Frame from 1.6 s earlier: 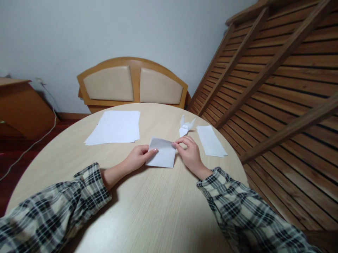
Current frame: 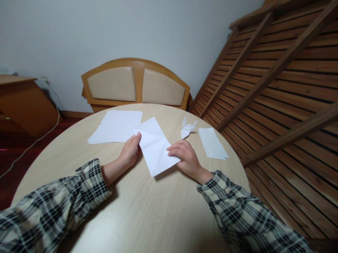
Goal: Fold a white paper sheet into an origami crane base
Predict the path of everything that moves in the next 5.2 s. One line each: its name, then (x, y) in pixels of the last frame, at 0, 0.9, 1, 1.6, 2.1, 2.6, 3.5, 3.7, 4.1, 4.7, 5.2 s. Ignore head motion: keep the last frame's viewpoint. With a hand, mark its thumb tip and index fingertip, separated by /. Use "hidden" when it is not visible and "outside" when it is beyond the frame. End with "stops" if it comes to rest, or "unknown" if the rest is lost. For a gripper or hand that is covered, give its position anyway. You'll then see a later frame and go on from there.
folded white paper sheet: (157, 145) (157, 154) (157, 154) (156, 159) (154, 163) (163, 149) (159, 141) (159, 142) (159, 140) (162, 144) (162, 144)
left hand: (143, 133)/(146, 137) (156, 144)/(155, 145) (156, 144)/(155, 145) (157, 147)/(155, 149) (157, 149)/(157, 151) unknown
right hand: (174, 154)/(168, 156) (181, 141)/(177, 133) (179, 142)/(172, 140) (169, 151)/(166, 158) (165, 152)/(168, 161) (177, 143)/(174, 151) (169, 146)/(170, 156) (170, 146)/(171, 156) (170, 148)/(172, 157) (168, 147)/(167, 145) (169, 147)/(167, 145)

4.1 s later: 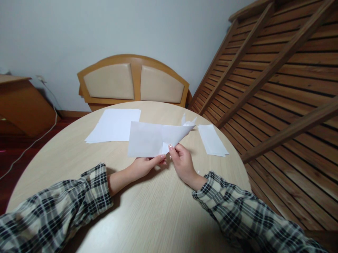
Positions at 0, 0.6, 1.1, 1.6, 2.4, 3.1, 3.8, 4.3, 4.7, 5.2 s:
left hand: (165, 156)/(165, 163) (165, 161)/(164, 167) (166, 162)/(164, 166) (166, 161)/(165, 166) (165, 154)/(169, 165) (163, 152)/(165, 167) (163, 150)/(168, 160) stops
right hand: (169, 146)/(171, 156) (168, 145)/(166, 143) (168, 145)/(166, 143) (170, 144)/(167, 141) (169, 144)/(166, 154) (166, 147)/(163, 166) (178, 139)/(168, 145) (186, 134)/(175, 141) (189, 132)/(178, 139) (192, 130)/(179, 132)

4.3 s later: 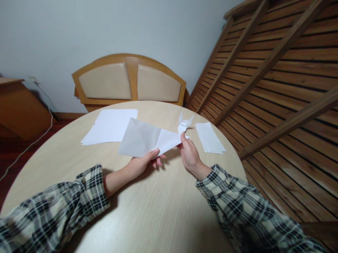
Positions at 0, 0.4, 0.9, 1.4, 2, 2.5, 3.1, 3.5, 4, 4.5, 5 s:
folded white paper sheet: (152, 139) (151, 139) (150, 139) (153, 139) (158, 134) (166, 137) (142, 132) (154, 135) (155, 135) (152, 133) (157, 140)
left hand: (159, 149)/(165, 159) (159, 149)/(165, 158) (159, 148)/(165, 157) (161, 150)/(166, 159) (161, 150)/(163, 160) (164, 158)/(155, 157) (152, 145)/(149, 152) (152, 143)/(150, 150) (155, 144)/(153, 148) (151, 138)/(154, 145) (152, 142)/(153, 145)
right hand: (183, 132)/(172, 140) (186, 130)/(175, 138) (188, 128)/(176, 131) (169, 140)/(168, 154) (171, 139)/(170, 151) (170, 140)/(172, 151) (158, 154)/(155, 153) (168, 140)/(173, 131) (170, 141)/(177, 127) (173, 141)/(172, 127) (174, 147)/(167, 143)

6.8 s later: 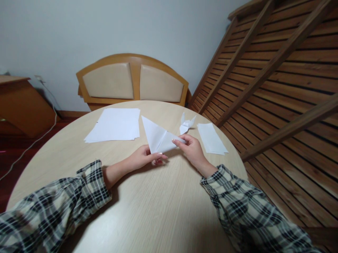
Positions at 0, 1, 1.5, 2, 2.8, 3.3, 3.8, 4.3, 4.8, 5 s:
left hand: (163, 153)/(165, 158) (161, 148)/(162, 157) (161, 147)/(162, 157) (160, 147)/(162, 157) (160, 146)/(162, 157) (161, 147)/(160, 164) (161, 147)/(161, 161) (160, 146)/(159, 162) stops
right hand: (173, 140)/(177, 144) (173, 140)/(177, 144) (173, 140)/(178, 144) (173, 140)/(177, 144) (160, 150)/(161, 156) (160, 149)/(163, 160) (163, 145)/(164, 158) (167, 142)/(164, 158) (167, 142)/(168, 156) (169, 140)/(168, 155)

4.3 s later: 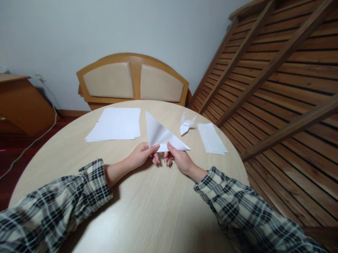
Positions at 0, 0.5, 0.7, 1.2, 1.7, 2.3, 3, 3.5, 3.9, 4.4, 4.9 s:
left hand: (161, 146)/(159, 161) (160, 145)/(158, 159) (160, 145)/(159, 159) (159, 144)/(160, 155) (159, 143)/(159, 156) (159, 142)/(159, 154) (159, 142)/(158, 157) (160, 143)/(159, 157) (162, 148)/(163, 155) (163, 149)/(162, 157) (164, 150)/(163, 157)
right hand: (168, 142)/(165, 157) (167, 141)/(169, 155) (170, 140)/(169, 155) (175, 136)/(174, 152) (178, 135)/(176, 150) (181, 134)/(178, 148) (178, 134)/(178, 149) (171, 139)/(172, 149) (173, 137)/(174, 146) (170, 139)/(170, 147) (170, 140)/(170, 147)

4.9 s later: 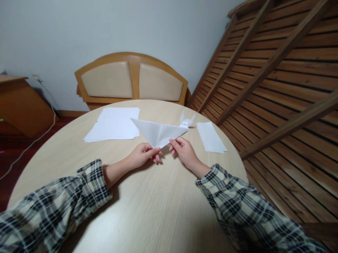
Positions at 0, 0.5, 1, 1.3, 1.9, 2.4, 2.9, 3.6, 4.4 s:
left hand: (163, 149)/(162, 157) (163, 157)/(165, 155) (164, 152)/(162, 159) (163, 152)/(161, 161) (163, 154)/(161, 161) (164, 154)/(161, 162) (164, 154)/(161, 161) (163, 151)/(161, 160) (163, 151)/(160, 161)
right hand: (169, 139)/(169, 146) (168, 140)/(170, 147) (167, 141)/(170, 149) (161, 147)/(162, 151) (160, 150)/(161, 153) (160, 149)/(162, 154) (167, 140)/(169, 148) (165, 144)/(168, 152) (177, 133)/(176, 143)

